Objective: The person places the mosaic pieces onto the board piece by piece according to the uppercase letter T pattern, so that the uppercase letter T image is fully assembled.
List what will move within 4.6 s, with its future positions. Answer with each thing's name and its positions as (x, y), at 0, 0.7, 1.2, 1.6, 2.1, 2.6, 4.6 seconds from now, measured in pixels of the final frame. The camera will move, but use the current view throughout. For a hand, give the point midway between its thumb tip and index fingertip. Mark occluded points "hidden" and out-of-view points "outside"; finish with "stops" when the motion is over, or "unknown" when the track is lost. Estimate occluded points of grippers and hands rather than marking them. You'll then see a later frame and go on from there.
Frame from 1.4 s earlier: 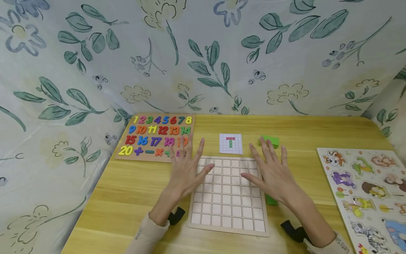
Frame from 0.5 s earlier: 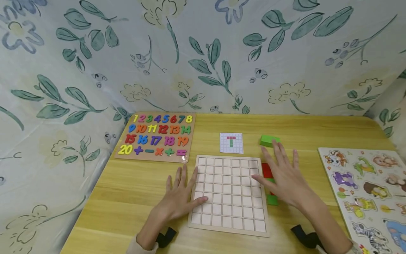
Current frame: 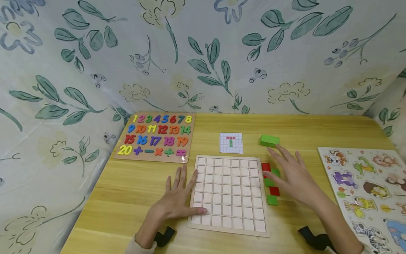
red square tile: (266, 167) (266, 167) (266, 166) (266, 166) (266, 164) (267, 163) (236, 170)
left hand: (204, 189) (199, 199) (199, 199) unknown
right hand: (269, 160) (270, 164) (269, 165) (270, 165) (271, 163) (270, 164) (240, 171)

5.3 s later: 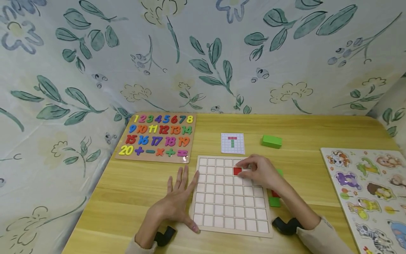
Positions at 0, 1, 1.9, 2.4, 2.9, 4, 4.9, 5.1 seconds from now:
red square tile: hidden (270, 175) (268, 171) (268, 170) (268, 163) (229, 170) stops
right hand: (242, 171) (274, 173) (272, 172) (271, 171) (271, 164) (231, 172) stops

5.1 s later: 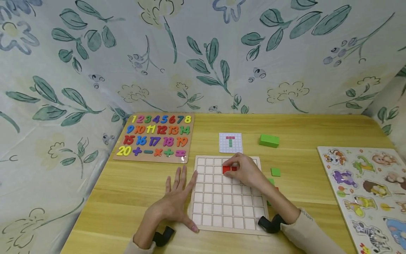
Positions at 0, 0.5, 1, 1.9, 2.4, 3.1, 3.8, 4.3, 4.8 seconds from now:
red square tile: (277, 189) (277, 189) (277, 189) (274, 191) (275, 188) (255, 175) (219, 169) stops
right hand: (228, 171) (252, 166) (275, 182) (280, 193) (281, 191) (260, 177) (221, 171) stops

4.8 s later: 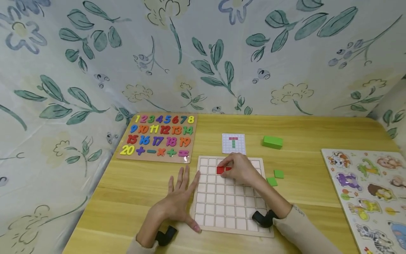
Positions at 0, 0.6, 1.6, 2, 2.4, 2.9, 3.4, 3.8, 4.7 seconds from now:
green square tile: (278, 174) (278, 174) (278, 174) (279, 173) (280, 171) (256, 173) (234, 181) (233, 179) (229, 178)
right hand: (223, 172) (262, 168) (283, 174) (282, 174) (283, 172) (259, 176) (237, 184) (236, 182) (231, 181)

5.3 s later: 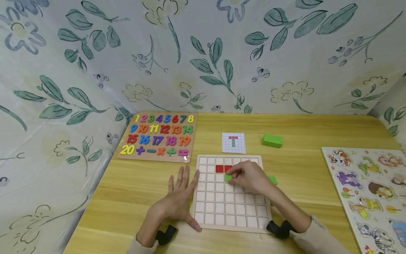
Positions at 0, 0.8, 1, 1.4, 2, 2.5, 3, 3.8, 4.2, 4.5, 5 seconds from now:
green square tile: (273, 180) (273, 180) (273, 180) (272, 180) (274, 182) (264, 174) (233, 186) (229, 186) stops
right hand: (232, 180) (276, 177) (276, 179) (275, 182) (276, 184) (266, 177) (234, 188) stops

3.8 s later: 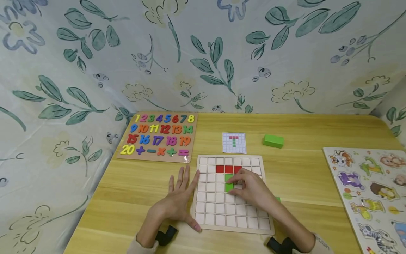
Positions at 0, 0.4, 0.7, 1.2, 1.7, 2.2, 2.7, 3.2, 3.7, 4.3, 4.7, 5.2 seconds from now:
green square tile: (278, 199) (278, 199) (278, 199) (278, 199) (278, 199) (278, 199) (278, 199) (275, 199) (264, 190) (232, 196) stops
right hand: (231, 189) (231, 190) (231, 190) (234, 189) (270, 185) (279, 201) (279, 202) (280, 201) (267, 191) (234, 198) stops

